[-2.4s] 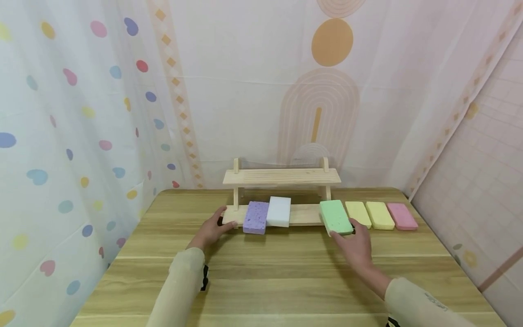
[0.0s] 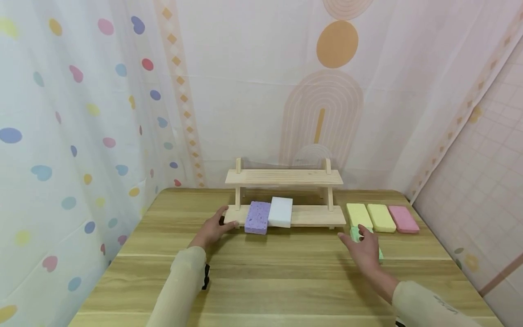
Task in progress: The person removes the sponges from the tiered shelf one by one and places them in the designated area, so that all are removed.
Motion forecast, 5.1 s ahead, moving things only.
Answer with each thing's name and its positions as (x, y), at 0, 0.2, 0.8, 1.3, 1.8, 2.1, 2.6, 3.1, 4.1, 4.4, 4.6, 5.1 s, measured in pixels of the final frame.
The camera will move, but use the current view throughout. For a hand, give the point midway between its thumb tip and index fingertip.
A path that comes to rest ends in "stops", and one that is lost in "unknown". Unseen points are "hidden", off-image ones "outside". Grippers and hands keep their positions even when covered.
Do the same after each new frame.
white sponge: (280, 212) (280, 212) (280, 212) (280, 212) (280, 212) (281, 211) (281, 211) (282, 210) (290, 207) (298, 208) (302, 210) (315, 213)
right hand: (337, 229) (329, 226) (306, 213) (288, 207) (275, 210) (270, 212) (268, 212) (269, 213) (279, 211) (287, 212) (292, 213) (305, 215)

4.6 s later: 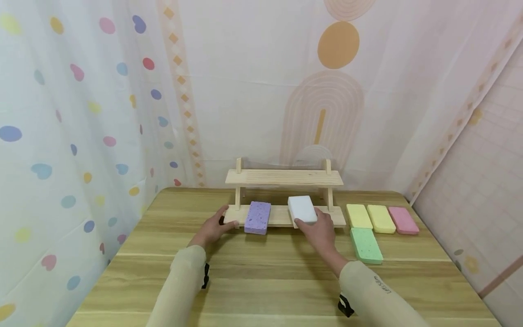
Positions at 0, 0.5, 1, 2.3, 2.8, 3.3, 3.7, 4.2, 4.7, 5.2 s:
white sponge: (302, 211) (315, 213) (334, 216) (379, 222) (394, 230) (397, 239) (396, 243) stops
right hand: (292, 213) (305, 216) (323, 219) (367, 225) (383, 232) (384, 242) (385, 245) (383, 245) (382, 249) (386, 242)

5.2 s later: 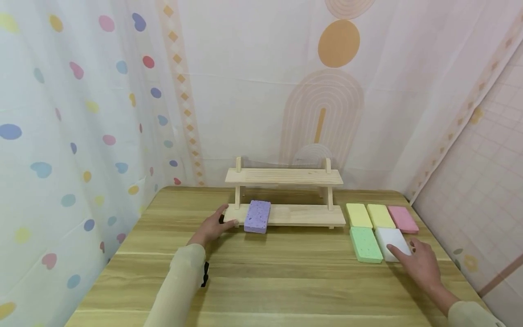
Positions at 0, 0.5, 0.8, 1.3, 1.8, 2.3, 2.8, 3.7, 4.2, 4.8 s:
right hand: (386, 241) (374, 230) (364, 225) (345, 218) (329, 212) (312, 210) (293, 211) (253, 218) (244, 218) (244, 218)

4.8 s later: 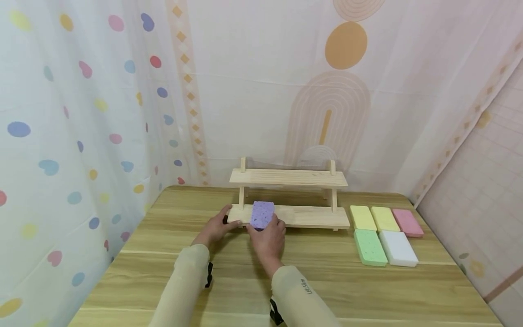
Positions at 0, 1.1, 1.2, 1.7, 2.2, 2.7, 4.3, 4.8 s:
purple sponge: (262, 215) (276, 211) (281, 211) (308, 210) (339, 216) (361, 217) (431, 240) (429, 248)
right hand: (248, 219) (267, 214) (271, 214) (300, 213) (330, 218) (353, 219) (422, 241) (422, 248)

